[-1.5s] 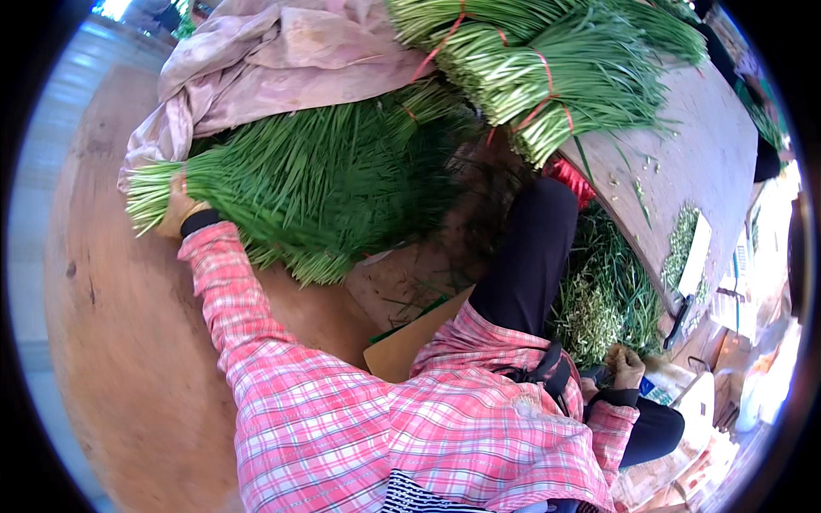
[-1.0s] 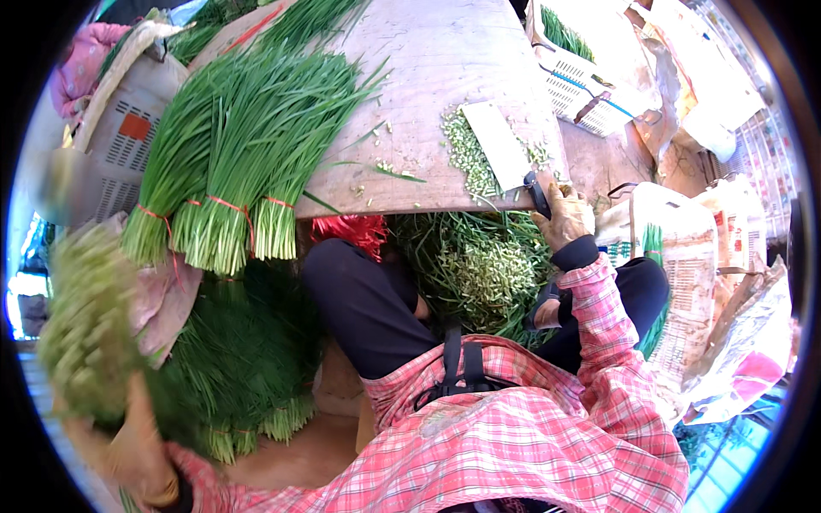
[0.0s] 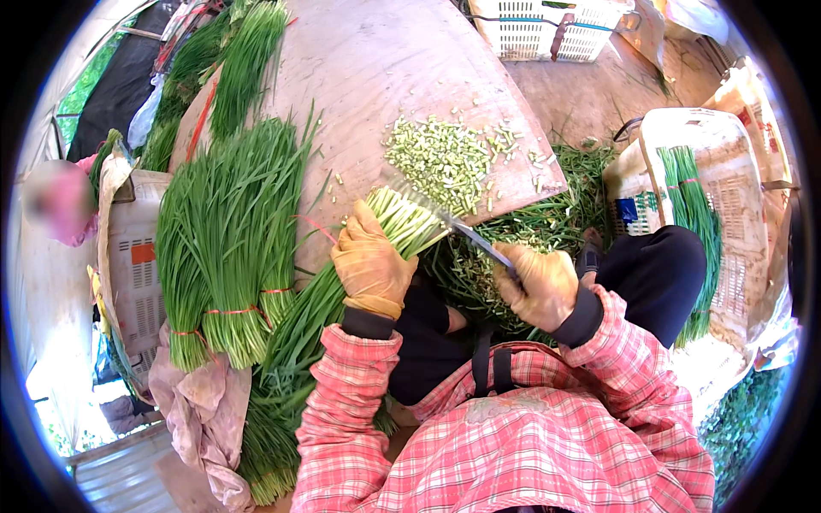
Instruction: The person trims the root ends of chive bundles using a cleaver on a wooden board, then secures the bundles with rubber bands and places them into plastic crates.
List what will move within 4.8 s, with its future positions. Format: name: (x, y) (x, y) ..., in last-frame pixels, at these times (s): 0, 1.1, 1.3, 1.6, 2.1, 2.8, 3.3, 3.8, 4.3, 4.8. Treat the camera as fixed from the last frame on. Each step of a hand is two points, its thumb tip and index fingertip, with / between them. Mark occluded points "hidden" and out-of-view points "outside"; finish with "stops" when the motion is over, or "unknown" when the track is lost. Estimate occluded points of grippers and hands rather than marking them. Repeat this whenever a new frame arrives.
chive bundle with red band: (331, 285) (347, 277) (343, 282) (346, 285) (348, 297) (377, 393) (357, 456) (434, 438) (444, 416) (444, 385)
cleaver with black handle: (443, 215) (399, 191) (431, 172) (415, 207) (416, 148) (457, 159) stops
left hand: (410, 255)/(358, 200) (410, 252)/(370, 201) (403, 257)/(367, 203) (405, 264)/(368, 209) (403, 278)/(360, 219) (411, 382)/(334, 315) (327, 448)/(273, 361) (402, 432)/(411, 284) (402, 393)/(431, 281) (407, 343)/(422, 265)
right hand: (498, 275)/(500, 259) (429, 229)/(436, 231) (455, 206)/(464, 205) (461, 232)/(470, 231) (432, 186)/(444, 184) (408, 330)/(395, 308) (422, 301)/(414, 257) (580, 282)/(567, 265) (604, 259)/(612, 223) (569, 177)/(558, 150)

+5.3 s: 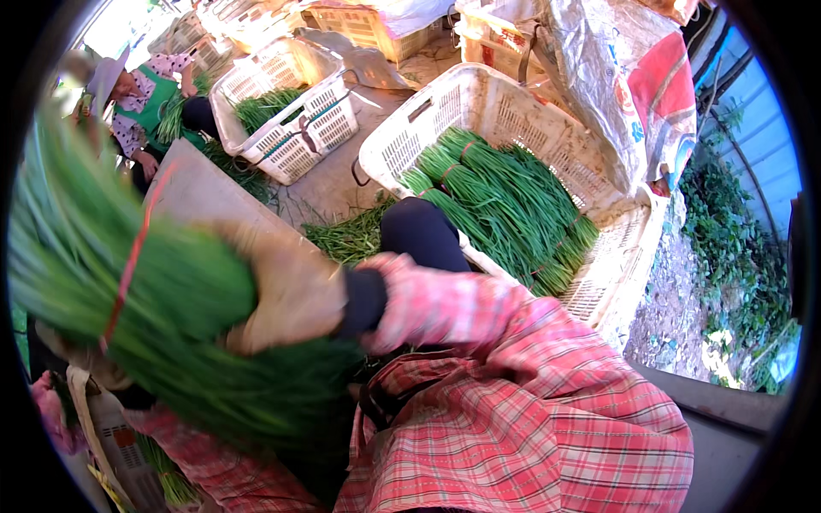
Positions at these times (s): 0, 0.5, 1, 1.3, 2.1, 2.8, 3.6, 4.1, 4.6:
chive bundle with red band: (173, 301) (540, 94) (495, 152) (499, 153) hidden hidden hidden hidden hidden
left hand: (74, 318)/(100, 222) (223, 288)/(238, 271) (217, 368)/(225, 353) (203, 397)/(209, 391) outside/(325, 506) (261, 505)/(265, 501) (218, 512)/outside outside outside
right hand: (230, 346)/(191, 237) (552, 111)/(557, 67) (483, 142)/(490, 124) (478, 152)/(480, 133) (519, 202)/(518, 183) (314, 260)/(317, 253) (355, 278)/(360, 275) (388, 253)/(390, 241) (346, 282)/(354, 282)

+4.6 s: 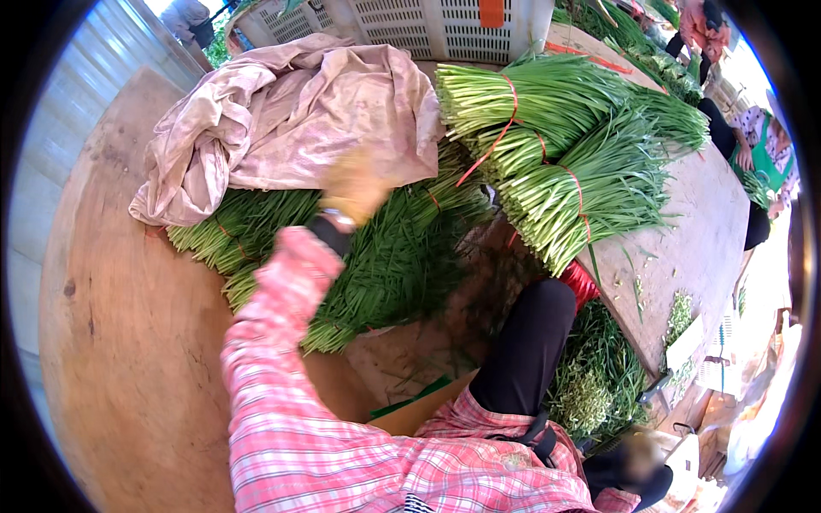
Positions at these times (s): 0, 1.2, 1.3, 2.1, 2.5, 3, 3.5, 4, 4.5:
cleaver with black handle: (680, 351) (680, 351) (680, 351) (680, 351) (680, 351) (682, 362) (670, 366) (667, 339) (667, 329)
chive bundle with red band: hidden (331, 175) (355, 174) (308, 230) (589, 320) (610, 311) (612, 302) (610, 305) (604, 313)
left hand: (380, 169)/(358, 154) (371, 128)/(355, 103) (411, 157)/(386, 114) (313, 205)/(298, 172) (603, 334)/(655, 264) (631, 329)/(666, 279) (637, 338)/(654, 299) stops
right hand: (641, 434)/(634, 433) (625, 446)/(623, 443) (618, 452)/(616, 449) (640, 443)/(636, 440) (672, 378)/(683, 375) (663, 386)/(666, 379) (642, 406)/(650, 401) (645, 376)/(646, 373) (645, 370)/(647, 367)

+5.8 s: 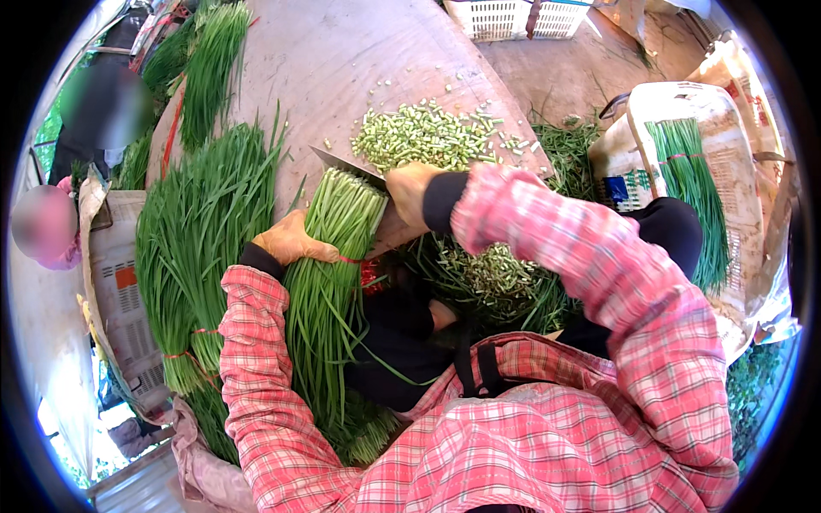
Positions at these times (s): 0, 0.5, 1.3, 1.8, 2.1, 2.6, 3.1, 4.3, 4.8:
cleaver with black handle: (359, 173) (442, 150) stops
chive bundle with red band: (327, 276) (335, 360) (367, 380) (362, 378) (367, 374) (367, 382) (380, 408) (396, 380) (382, 379)
left hand: (336, 257)/(341, 224) (367, 366)/(301, 305) (413, 355)/(333, 355) (404, 355)/(324, 353) (412, 353)/(332, 349) (414, 365)/(331, 367) (436, 383)/(375, 380) (444, 360)/(399, 343) (406, 382)/(346, 346)
right hand: (407, 209)/(415, 204) (435, 235)/(432, 196) (476, 269)/(477, 263) (514, 274)/(506, 262) (435, 376)/(436, 358) (452, 391)/(430, 379) (463, 349)/(460, 333) (529, 259)/(523, 249) (518, 289)/(498, 282)

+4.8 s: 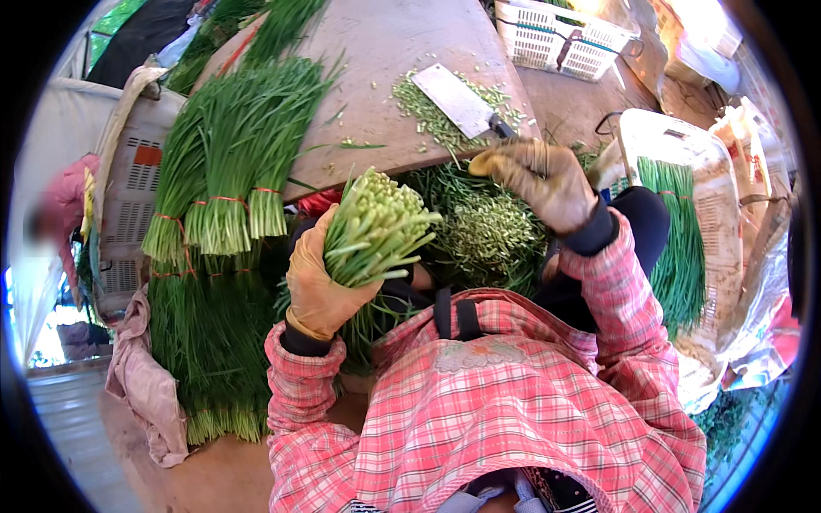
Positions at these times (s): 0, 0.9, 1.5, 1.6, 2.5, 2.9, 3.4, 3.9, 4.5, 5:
chive bundle with red band: (359, 256) (360, 264) (299, 248) (285, 220) (344, 171) (349, 182) stops
left hand: (379, 273)/(341, 208) (403, 263)/(368, 201) (271, 201)/(260, 172) (234, 170)/(233, 151) (304, 158)/(286, 143) (305, 151)/(298, 147) (310, 150)/(309, 151) (289, 138)/(286, 124) stops
right hand: (496, 168)/(481, 166) (453, 231)/(436, 217) (613, 103)/(594, 87) (578, 133)/(554, 122) (356, 140)/(359, 136) (317, 151)/(326, 148) (311, 143)/(319, 136) (318, 146)/(322, 141) (315, 144)/(319, 139) (299, 141)/(303, 134)

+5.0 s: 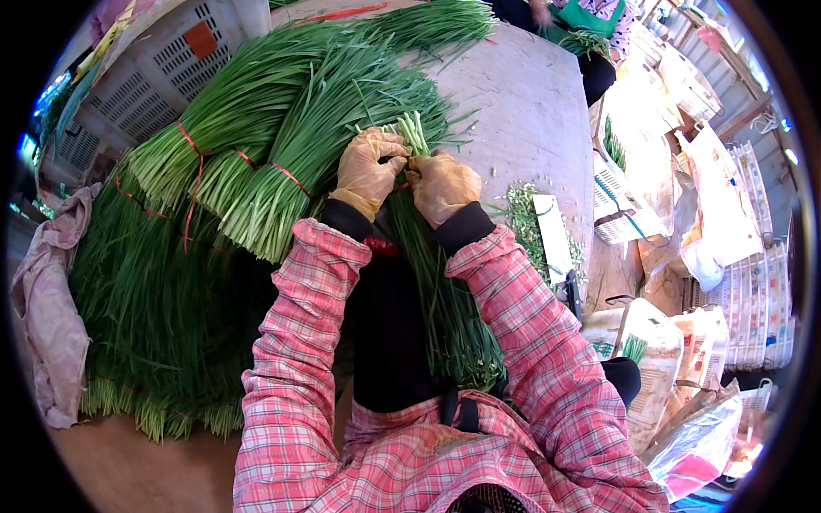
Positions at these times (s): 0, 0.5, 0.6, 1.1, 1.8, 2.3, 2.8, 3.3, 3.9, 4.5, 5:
right hand: (414, 177)/(418, 171) (425, 177)/(428, 173) (428, 191)/(433, 185) (421, 190)/(426, 187) (415, 178)/(414, 172) (417, 166)/(411, 166) (411, 177)/(411, 171) (416, 175)/(418, 169) (406, 181)/(412, 173) (409, 175)/(412, 173) (406, 186)/(409, 177)

